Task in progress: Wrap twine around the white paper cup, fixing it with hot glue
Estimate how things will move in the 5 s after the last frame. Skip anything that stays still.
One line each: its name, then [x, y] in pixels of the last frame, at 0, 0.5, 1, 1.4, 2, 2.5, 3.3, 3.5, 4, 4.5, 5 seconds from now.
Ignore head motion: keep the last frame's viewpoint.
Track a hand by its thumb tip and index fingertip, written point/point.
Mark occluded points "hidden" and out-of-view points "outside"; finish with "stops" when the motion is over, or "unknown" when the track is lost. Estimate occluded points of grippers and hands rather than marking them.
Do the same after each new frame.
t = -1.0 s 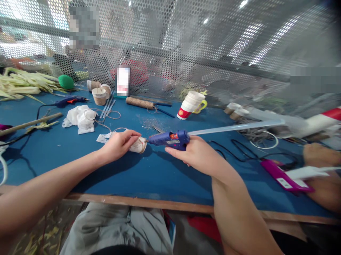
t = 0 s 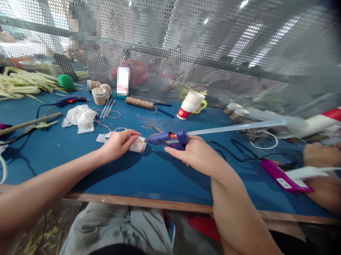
blue hot glue gun: [172, 139] [172, 142] [172, 138] [170, 134] [172, 134] [170, 133] [167, 133] [166, 133] [173, 136] [173, 138] [171, 142]
right hand: [167, 147]/[171, 152] [168, 150]/[171, 156] [167, 146]/[171, 153] [165, 143]/[172, 149] [165, 144]/[177, 152] [164, 144]/[174, 151] [162, 144]/[170, 150] [162, 143]/[168, 149] [166, 146]/[174, 152] [166, 148]/[179, 157] [166, 151]/[177, 158]

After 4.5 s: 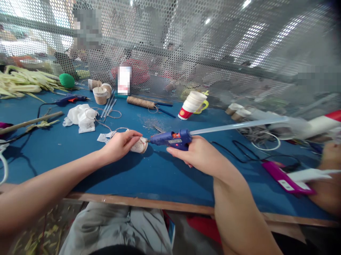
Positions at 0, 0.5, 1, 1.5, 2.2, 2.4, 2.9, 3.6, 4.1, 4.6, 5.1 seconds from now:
white paper cup: [138, 145] [137, 145] [139, 142] [142, 142] [147, 152] [146, 152] [144, 151] [146, 155] stops
blue hot glue gun: [174, 138] [172, 142] [179, 110] [164, 121] stops
strand of jute twine: [120, 128] [120, 128] [121, 127] [122, 129] [137, 121] [153, 113] [152, 115] [152, 118] [150, 122] [148, 125] [147, 127]
left hand: [138, 138]/[141, 138] [138, 137]/[141, 137] [138, 136]/[142, 134] [143, 147]/[151, 142] [144, 152]/[154, 145] [144, 147]/[152, 137] [144, 145]/[149, 138] [145, 150]/[152, 141] [143, 153]/[153, 146] [143, 155]/[156, 150] [142, 157]/[156, 151]
right hand: [167, 149]/[180, 158] [167, 152]/[179, 159] [174, 117]/[176, 121] [164, 121]/[170, 126] [144, 130]/[142, 132] [158, 124]/[156, 125] [160, 124]/[159, 125] [157, 127]/[158, 131] [153, 131]/[154, 135] [149, 136]/[152, 139] [147, 138]/[148, 140]

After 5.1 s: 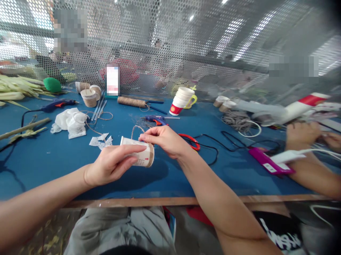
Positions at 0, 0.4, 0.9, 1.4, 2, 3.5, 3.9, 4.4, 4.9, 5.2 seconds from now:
white paper cup: [138, 153] [130, 139] [126, 137] [130, 137] [130, 140] [134, 144] stops
blue hot glue gun: [155, 120] [155, 120] [155, 120] [155, 120] [155, 120] [166, 107] [169, 125] [169, 134] [168, 136] [167, 137]
strand of jute twine: [137, 127] [140, 123] [137, 132] [139, 130] [137, 123] [128, 131] stops
left hand: [134, 157]/[147, 150] [127, 132]/[131, 125] [126, 128]/[128, 124] [128, 135]/[131, 125] [133, 139]/[137, 128] [134, 147]/[141, 142] [133, 146]/[140, 141] [133, 144]/[138, 139] stops
right hand: [138, 137]/[140, 140] [143, 123]/[143, 129] [134, 140]/[139, 139] [137, 135]/[143, 136] [148, 123]/[145, 127] [165, 118]/[166, 117] [163, 137]/[167, 141] [163, 144]/[171, 150] [163, 146]/[173, 151] [163, 147]/[173, 152]

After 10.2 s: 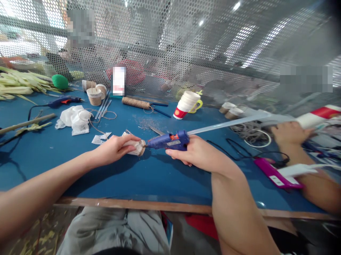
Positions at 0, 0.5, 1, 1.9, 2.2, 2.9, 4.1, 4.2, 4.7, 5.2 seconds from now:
white paper cup: [135, 145] [135, 145] [136, 141] [137, 145] [139, 145] [139, 148] [139, 148] [139, 148] [134, 137] [131, 132]
blue hot glue gun: [171, 141] [170, 122] [158, 116] [162, 118] stops
strand of jute twine: [128, 130] [128, 130] [131, 129] [137, 132] [142, 124] [146, 129] [147, 135] [148, 136] [146, 136] [145, 132]
left hand: [135, 146]/[140, 141] [135, 146]/[141, 140] [135, 146]/[144, 138] [137, 153]/[147, 147] [137, 151]/[145, 137] [136, 151]/[145, 140] [135, 155]/[147, 148] [135, 154]/[147, 147] [132, 136]/[137, 128] [132, 132]/[134, 116]
right hand: [166, 151]/[176, 156] [165, 131]/[171, 136] [159, 117]/[163, 124] [140, 139]/[142, 140] [147, 130]/[148, 127] [151, 129]/[150, 126] [148, 132]/[144, 133] [149, 129]/[143, 134] [158, 117]/[151, 130] [144, 139]/[148, 141]

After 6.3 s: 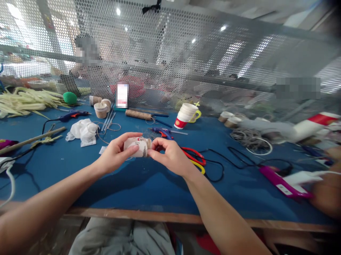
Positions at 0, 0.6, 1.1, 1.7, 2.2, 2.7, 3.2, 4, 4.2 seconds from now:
blue hot glue gun: [163, 132] [163, 132] [163, 132] [179, 125] [171, 141] [170, 144] [170, 146] [169, 143] [170, 147]
strand of jute twine: [148, 146] [151, 150] [151, 152] [147, 152] [145, 154] stops
left hand: [139, 147]/[142, 136] [141, 153]/[147, 144] [139, 153]/[145, 146] [139, 152]/[143, 146] [137, 152]/[140, 146] stops
right hand: [147, 152]/[153, 153] [156, 136]/[142, 137] [166, 133]/[169, 134] [171, 136]/[172, 137] [167, 152]/[175, 156] [166, 154]/[175, 158] [166, 155]/[170, 159] [166, 152]/[173, 156] [167, 155]/[173, 159]

